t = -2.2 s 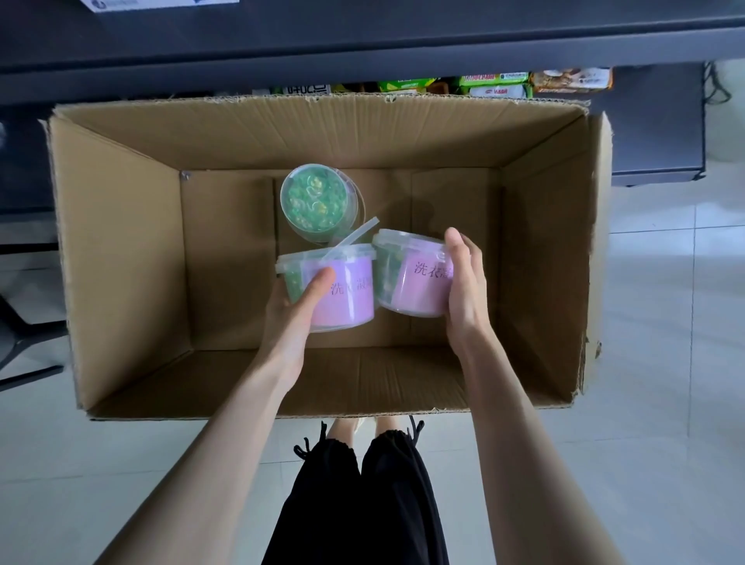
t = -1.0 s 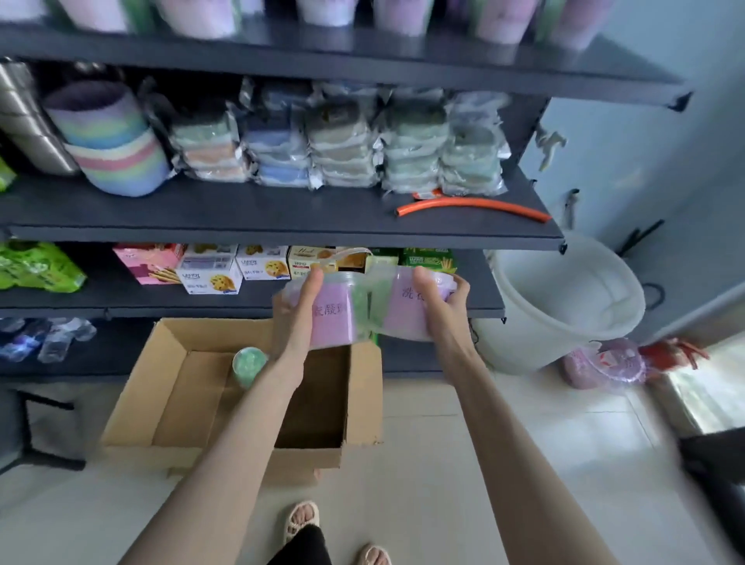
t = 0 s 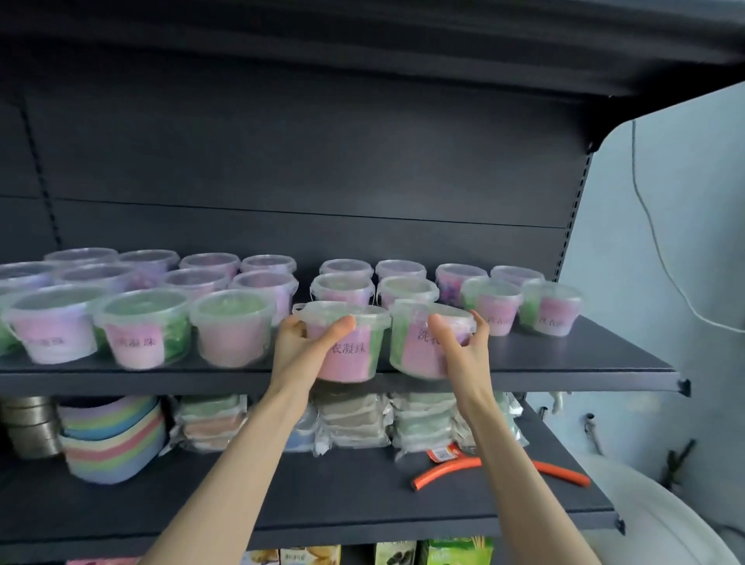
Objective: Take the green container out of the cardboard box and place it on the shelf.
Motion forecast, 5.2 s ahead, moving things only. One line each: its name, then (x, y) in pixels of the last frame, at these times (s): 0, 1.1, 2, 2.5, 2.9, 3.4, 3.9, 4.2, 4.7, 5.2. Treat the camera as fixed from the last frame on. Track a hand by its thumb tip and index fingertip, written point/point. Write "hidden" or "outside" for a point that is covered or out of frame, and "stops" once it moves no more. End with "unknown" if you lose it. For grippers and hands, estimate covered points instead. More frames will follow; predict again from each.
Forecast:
green pod tub with pink label: (343, 340) (346, 329) (355, 328) stops
left hand: (359, 320)/(329, 318) (361, 348)/(312, 305) (345, 387)/(337, 375) outside outside outside outside outside outside outside
right hand: (428, 321)/(462, 302) (405, 343)/(457, 306) (429, 390)/(432, 383) outside outside outside outside outside outside outside

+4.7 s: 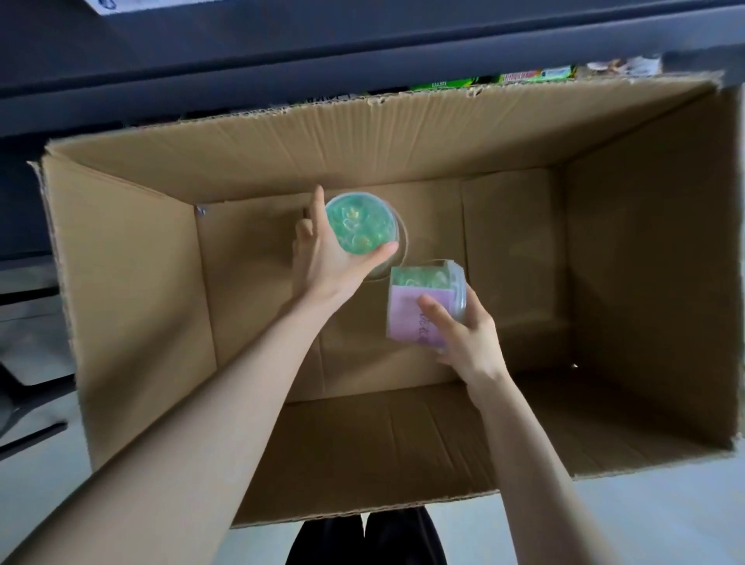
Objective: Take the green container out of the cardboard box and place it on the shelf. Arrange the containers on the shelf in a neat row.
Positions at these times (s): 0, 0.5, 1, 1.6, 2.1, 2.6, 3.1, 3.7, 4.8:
green pod tub with pink label: (361, 230) (359, 276) (339, 331) hidden hidden hidden hidden hidden hidden
green pod tub with pink label: (426, 305) (433, 303) (477, 337) hidden hidden hidden hidden hidden hidden
left hand: (395, 245)/(319, 188) (332, 236)/(332, 277) (340, 368)/(339, 323) unknown
right hand: (420, 295)/(438, 277) (416, 290)/(487, 304) (485, 327)/(481, 335) unknown

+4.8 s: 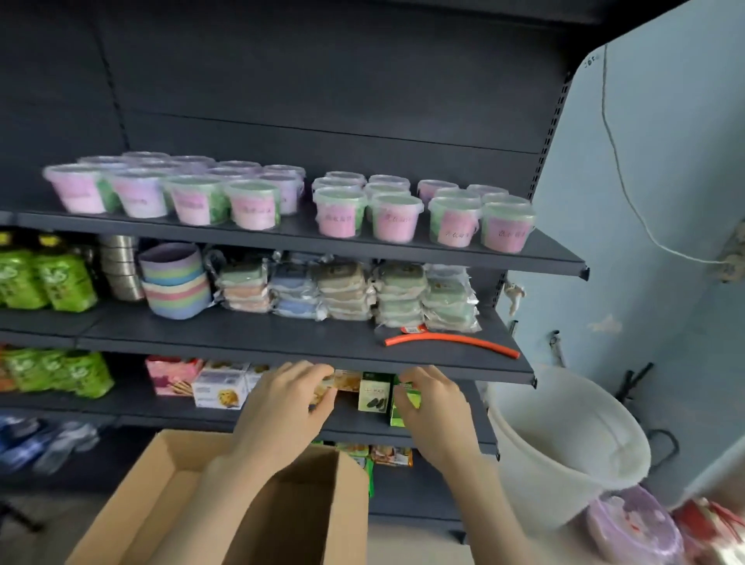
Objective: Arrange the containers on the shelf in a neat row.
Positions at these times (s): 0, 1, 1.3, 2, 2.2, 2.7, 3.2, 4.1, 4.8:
purple pod tub with pink label: hidden (110, 146) (110, 146) (149, 159) (149, 159) (147, 158) (146, 158) (139, 156) (139, 156)
purple pod tub with pink label: hidden (171, 156) (171, 156) (186, 161) stops
purple pod tub with pink label: hidden (105, 166) (105, 166) (105, 166) (105, 166) (105, 166) (105, 166) (124, 168) (107, 160)
left hand: (334, 386)/(334, 367) (36, 151)/(48, 150) (81, 136)/(89, 135) (144, 152)/(154, 151) (145, 155)/(156, 152) (145, 154)/(154, 152) (145, 153)/(154, 151) (115, 160)/(125, 159) (89, 145)/(97, 150)
right hand: (399, 376)/(398, 364) (107, 156)/(117, 150) (137, 140)/(146, 140) (164, 154)/(186, 157) (151, 149)/(185, 156) (158, 152)/(180, 154) (162, 156)/(180, 156) (130, 161)/(154, 158) (123, 155)/(144, 158)

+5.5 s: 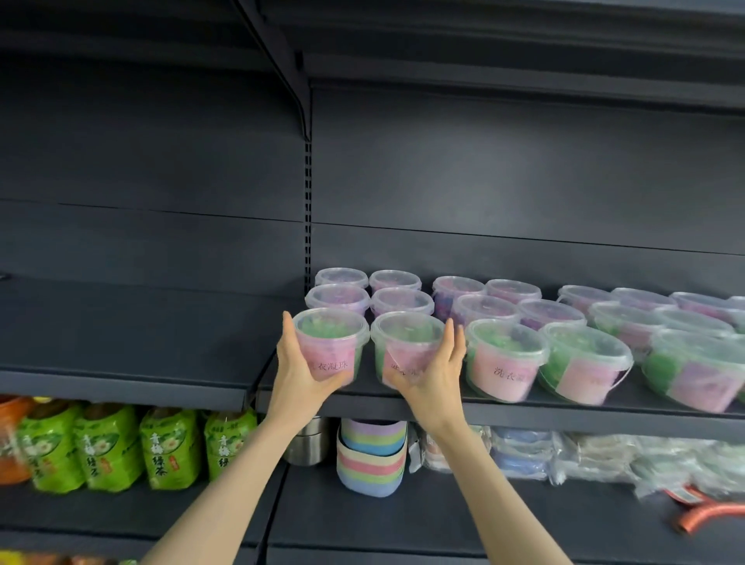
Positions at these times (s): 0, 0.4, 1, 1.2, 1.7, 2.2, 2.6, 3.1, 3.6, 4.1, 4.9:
green pod tub with pink label: (329, 345) (330, 346) (328, 346) (328, 345) (328, 346) (328, 344) (314, 342) stops
green pod tub with pink label: (505, 359) (505, 359) (505, 359) (505, 359) (505, 359) (505, 359) (505, 359) (505, 359) (491, 358) (480, 355) (475, 354)
green pod tub with pink label: (585, 362) (585, 362) (585, 362) (585, 362) (585, 362) (585, 362) (585, 362) (585, 362) (568, 361) stops
left hand: (353, 371)/(285, 311) (355, 374)/(296, 346) (347, 372)/(290, 339) (348, 372)/(290, 339) (348, 374)/(289, 346) (347, 374)/(288, 347) (344, 431)/(332, 410) (517, 392)/(500, 343) (514, 392)/(488, 341) (511, 390)/(455, 362) (508, 386)/(449, 366)
right hand: (385, 369)/(448, 317) (378, 374)/(453, 332) (375, 375)/(444, 334) (376, 375)/(445, 330) (382, 376)/(447, 329) (385, 378)/(453, 329) (428, 402)/(436, 387) (581, 395)/(593, 352) (572, 387)/(602, 333) (550, 386)/(603, 359) (551, 383)/(607, 360)

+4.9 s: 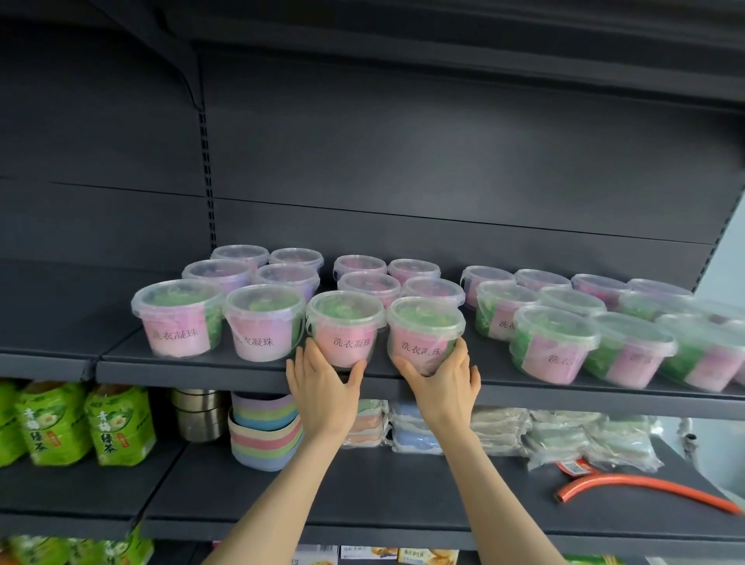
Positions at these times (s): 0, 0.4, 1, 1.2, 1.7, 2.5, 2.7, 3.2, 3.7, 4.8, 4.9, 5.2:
purple pod tub with pink label: (369, 285) (369, 285) (369, 285) (373, 289) (361, 288) (356, 287) (349, 290) (349, 290) (349, 290) (355, 286) stops
purple pod tub with pink label: (433, 290) (433, 290) (433, 290) (422, 288) (410, 291) (406, 291) (414, 295) (414, 295) (414, 295) (405, 290) stops
purple pod tub with pink label: (414, 269) (414, 269) (414, 269) (414, 269) (414, 269) (414, 269) (414, 269) (403, 270) stops
left hand: (360, 357)/(306, 337) (350, 382)/(328, 367) (374, 275)/(364, 274) (386, 277)/(370, 283) (370, 286)/(356, 279) (368, 285)/(363, 282) (366, 264)/(362, 268) (371, 266)/(363, 262) (362, 267)/(359, 261) (372, 278)/(364, 282) stops
right hand: (399, 354)/(462, 333) (422, 378)/(443, 363) (421, 282)/(418, 287) (409, 276)/(412, 280) (400, 279)/(401, 280) (386, 277)/(405, 288) (394, 269)/(405, 273) (383, 261)/(405, 270) (390, 265)/(394, 266) (397, 283)/(397, 279) stops

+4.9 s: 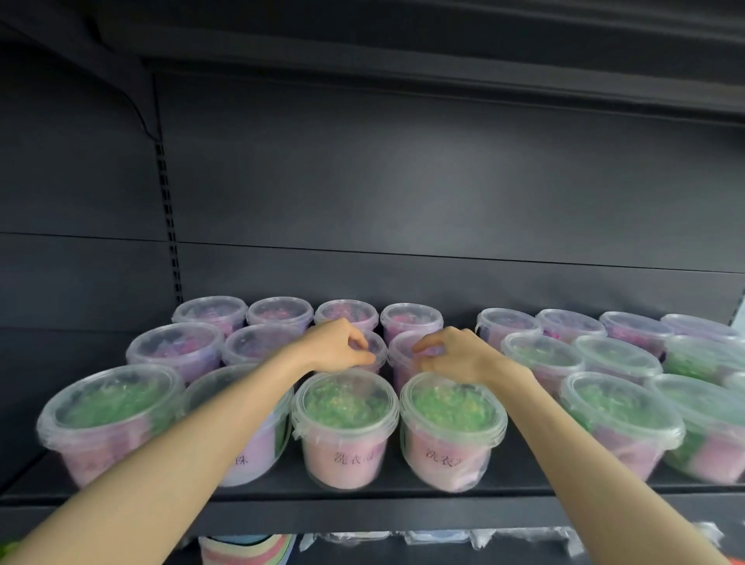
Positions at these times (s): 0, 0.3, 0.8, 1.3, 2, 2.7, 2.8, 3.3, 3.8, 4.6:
green pod tub with pink label: (620, 424) (620, 424) (620, 424) (620, 424) (620, 424) (620, 424) (620, 424) (620, 424) (620, 424) (579, 437)
green pod tub with pink label: (702, 426) (702, 426) (702, 426) (702, 426) (702, 426) (702, 426) (702, 426) (702, 426) (702, 426) (681, 433)
green pod tub with pink label: (345, 426) (345, 426) (357, 439) (350, 433) (349, 425) stops
left hand: (375, 354)/(368, 351) (374, 351)/(368, 351) (388, 439)/(381, 416) (386, 489)/(305, 436) (372, 467)/(301, 445) (366, 483)/(302, 458) (362, 502)/(308, 466) outside outside/(703, 560) (635, 474)/(594, 419)
right hand: (415, 360)/(405, 349) (412, 355)/(403, 347) (441, 438)/(435, 402) (416, 490)/(517, 415) (415, 467)/(495, 413) (426, 472)/(500, 422) (434, 489)/(495, 433) outside outside (698, 468)/(728, 415)

